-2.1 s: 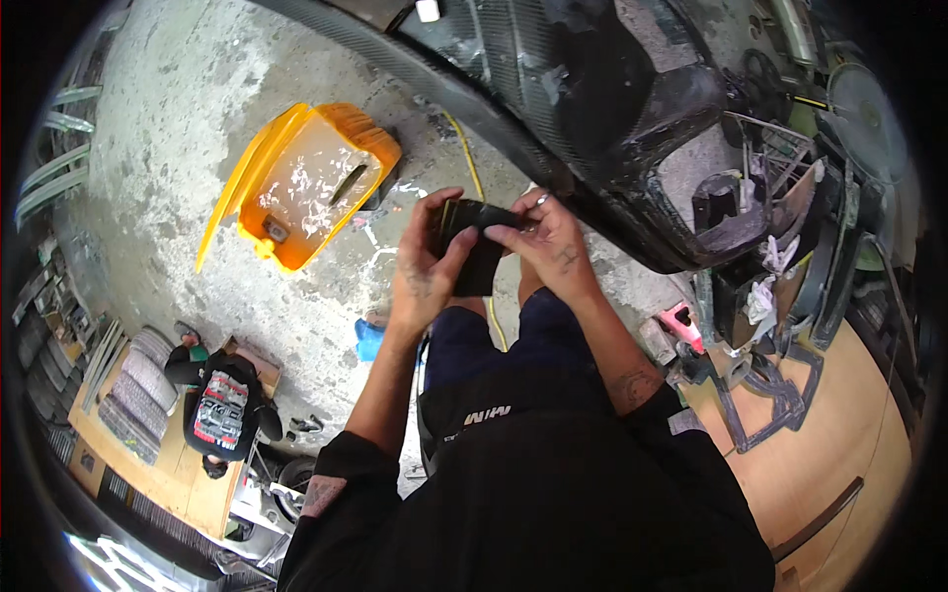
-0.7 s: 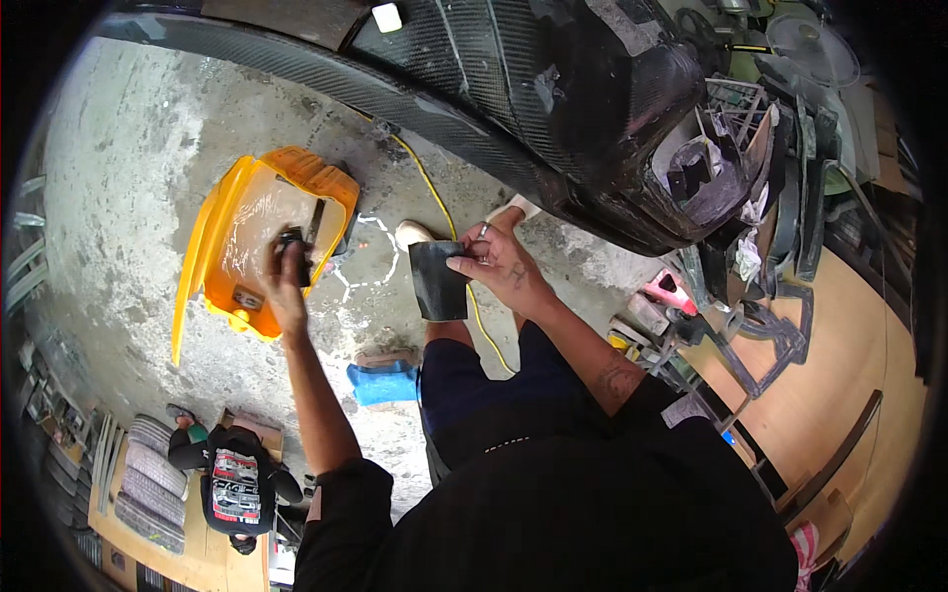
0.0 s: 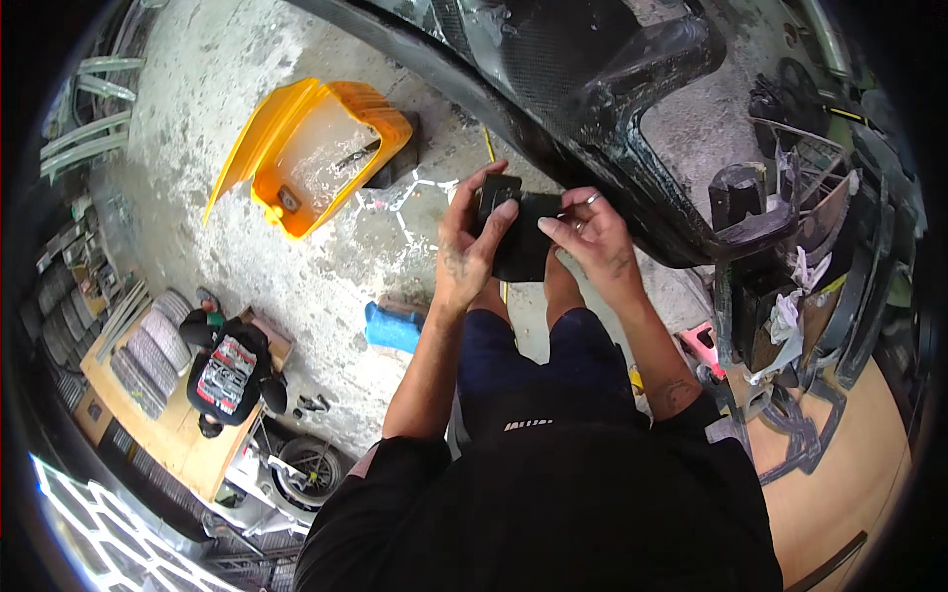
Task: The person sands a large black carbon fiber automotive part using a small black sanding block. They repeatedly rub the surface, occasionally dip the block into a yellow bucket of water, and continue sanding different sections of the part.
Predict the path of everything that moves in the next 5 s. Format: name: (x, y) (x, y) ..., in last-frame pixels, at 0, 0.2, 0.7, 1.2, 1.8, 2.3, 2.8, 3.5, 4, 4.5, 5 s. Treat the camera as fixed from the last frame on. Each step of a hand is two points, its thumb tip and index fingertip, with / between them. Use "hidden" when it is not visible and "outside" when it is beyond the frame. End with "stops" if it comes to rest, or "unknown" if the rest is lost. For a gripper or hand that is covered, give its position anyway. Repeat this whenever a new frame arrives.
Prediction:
small black sanding block: (498, 203) (509, 212) (519, 228) (519, 227) (540, 249) (553, 265) (567, 283) (525, 147) (483, 48) hidden hidden
black sandpaper sheet: (527, 238) (536, 245) (593, 232) (555, 238) (561, 269) (564, 281) (566, 290) (531, 150) (493, 45) hidden hidden
left hand: (516, 209)/(500, 168) (518, 205)/(513, 172) (463, 206)/(536, 189) (520, 222)/(526, 194) (565, 269)/(559, 235) (548, 257)/(571, 249) (558, 271)/(585, 256) (558, 128)/(539, 92) (516, 63)/(476, 18) (538, 88)/(507, 51) (553, 112)/(519, 86)
right hand: (545, 223)/(556, 207) (555, 238)/(564, 226) (609, 223)/(617, 208) (573, 259)/(571, 237) (590, 258)/(595, 231) (591, 263)/(585, 240) (598, 264)/(613, 196) outside outside outside outside

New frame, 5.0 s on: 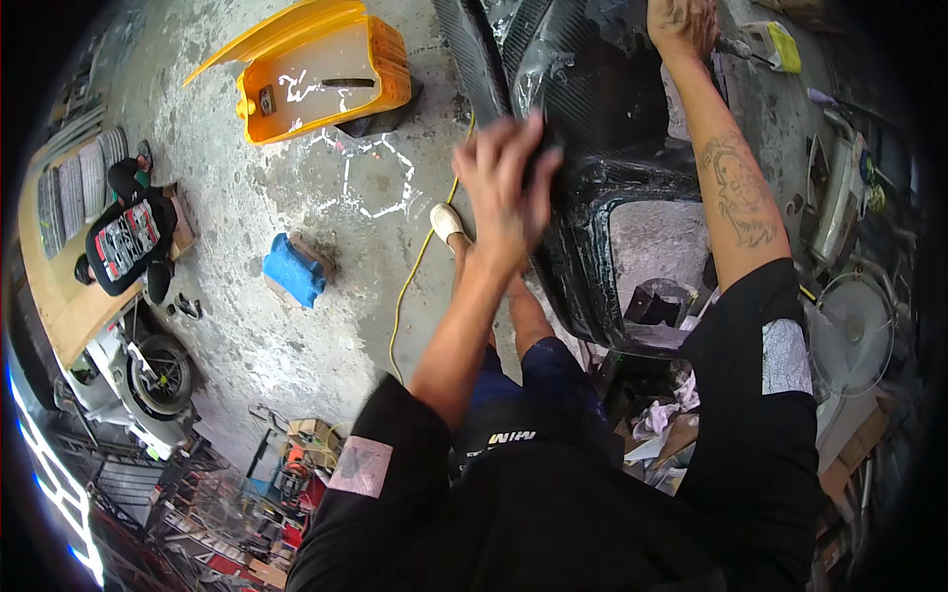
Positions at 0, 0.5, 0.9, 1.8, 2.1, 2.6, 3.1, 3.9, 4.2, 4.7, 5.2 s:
black sandpaper sheet: hidden hidden hidden hidden (535, 186) (541, 195) (546, 204) hidden hidden hidden hidden
left hand: (552, 159)/(541, 121) (559, 147)/(548, 110) (549, 94)/(532, 52) (553, 187)/(541, 154) (551, 191)/(537, 162) (557, 82)/(543, 39) (558, 206)/(550, 170) (548, 117)/(543, 81) (554, 145)/(546, 107) (569, 140)/(559, 106) (564, 142)/(564, 102)

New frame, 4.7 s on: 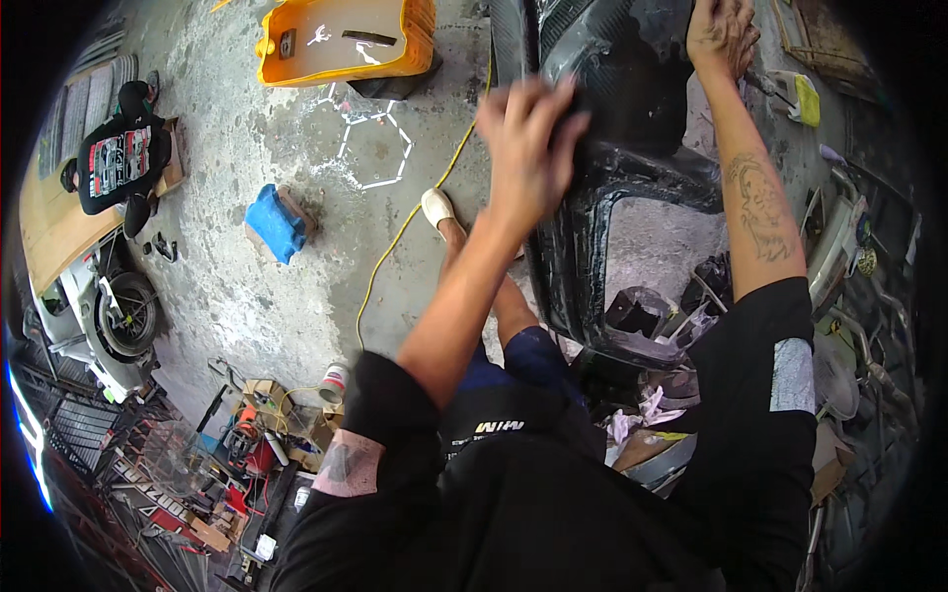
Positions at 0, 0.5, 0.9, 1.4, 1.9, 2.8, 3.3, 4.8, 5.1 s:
small black sanding block: hidden hidden hidden (364, 28) (362, 48) hidden hidden hidden hidden
black sandpaper sheet: hidden hidden hidden (367, 27) (365, 49) hidden hidden hidden hidden
left hand: (578, 122)/(576, 85) (572, 124)/(581, 83) (599, 59)/(605, 23) (377, 21)/(365, 24) (372, 52)/(369, 42) (567, 160)/(581, 122) (620, 152)/(650, 117) (652, 151)/(662, 111) (652, 172)/(650, 146)
right hand: outside outside outside (745, 18)/(731, 3) (733, 10)/(716, 12) outside outside outside/(737, 1) outside

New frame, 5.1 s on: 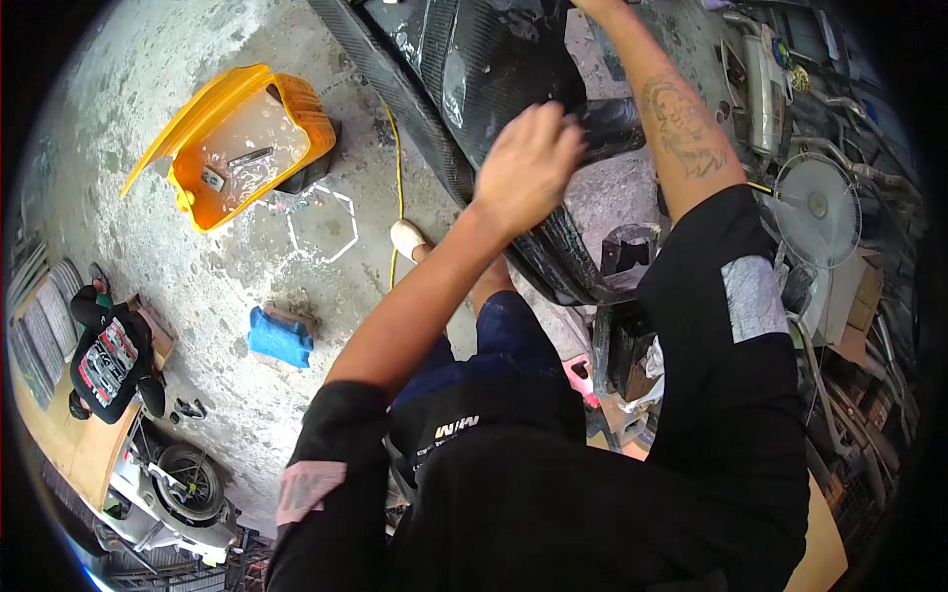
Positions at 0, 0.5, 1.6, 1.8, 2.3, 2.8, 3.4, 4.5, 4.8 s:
left hand: (582, 150)/(570, 129) (568, 175)/(558, 144) (540, 183)/(545, 147) (603, 158)/(612, 127) (509, 179)/(526, 152) (581, 164)/(594, 134) (527, 187)/(537, 155) (578, 147)/(572, 137) (572, 155)/(571, 141)

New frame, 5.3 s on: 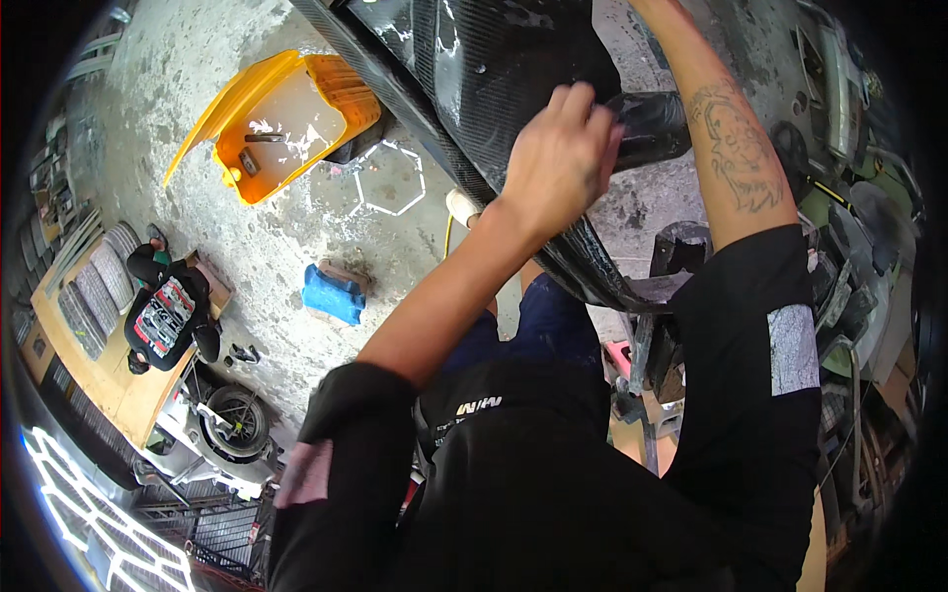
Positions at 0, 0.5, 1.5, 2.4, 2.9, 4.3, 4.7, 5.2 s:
small black sanding block: hidden hidden (308, 246) (446, 187) (310, 111) (231, 139) (305, 190) (280, 163)
black sandpaper sheet: hidden hidden (312, 253) (442, 199) (309, 117) (231, 144) (305, 196) (317, 215)
left hand: (617, 136)/(610, 117) (577, 175)/(580, 148) (299, 224)/(304, 222) (461, 170)/(459, 138) (303, 71)/(332, 79) (227, 108)/(254, 111) (294, 158)/(322, 178) (293, 164)/(341, 181)
right hand: outside outside outside (592, 196)/(605, 183) (551, 201)/(559, 190) (371, 196)/(437, 151) (324, 192)/(365, 147) (326, 210)/(360, 200)

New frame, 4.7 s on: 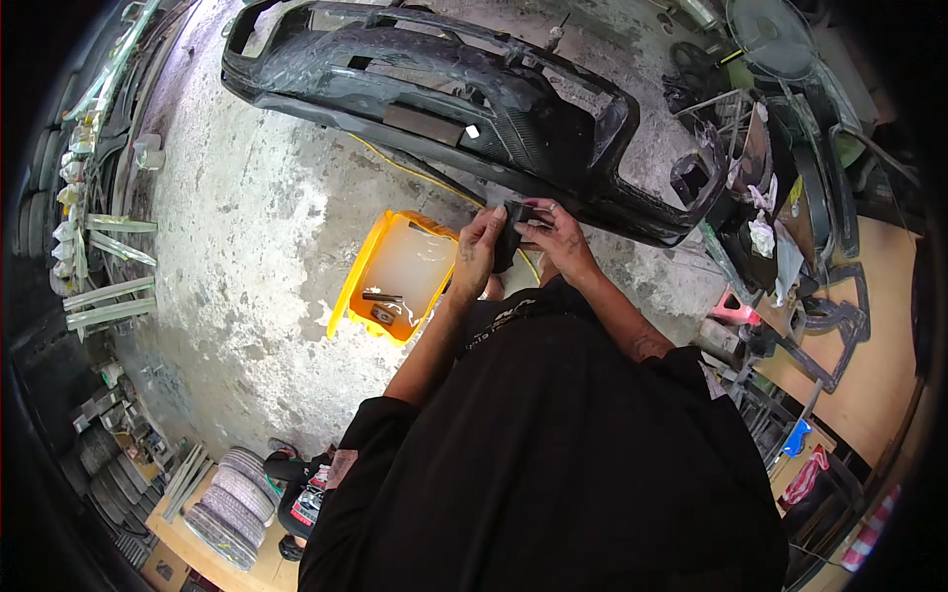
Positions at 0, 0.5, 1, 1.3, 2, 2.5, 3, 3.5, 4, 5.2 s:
small black sanding block: (507, 234) (460, 252) (425, 266) (416, 265) (470, 281) (542, 235) (505, 245) (466, 310) (552, 248) (558, 245)
black sandpaper sheet: (508, 237) (508, 260) (524, 238) (544, 229) (590, 210) (583, 227) (531, 233) (483, 285) (574, 231) (586, 250)
left hand: (501, 211)/(515, 221) (485, 233)/(508, 240) (417, 256)/(431, 258) (410, 253)/(420, 255) (463, 269)/(468, 268) (556, 230)/(544, 222) (531, 241)/(515, 234) (485, 292)/(471, 290) (583, 243)/(562, 234) (573, 241)/(562, 230)
right hand: (519, 228)/(522, 203) (514, 252)/(530, 235) (524, 241)/(507, 204) (580, 173)/(527, 146) (586, 212)/(573, 186) (588, 219)/(579, 213) (571, 194)/(565, 165) (568, 230)/(546, 201) (589, 229)/(575, 219) (607, 256)/(592, 232)

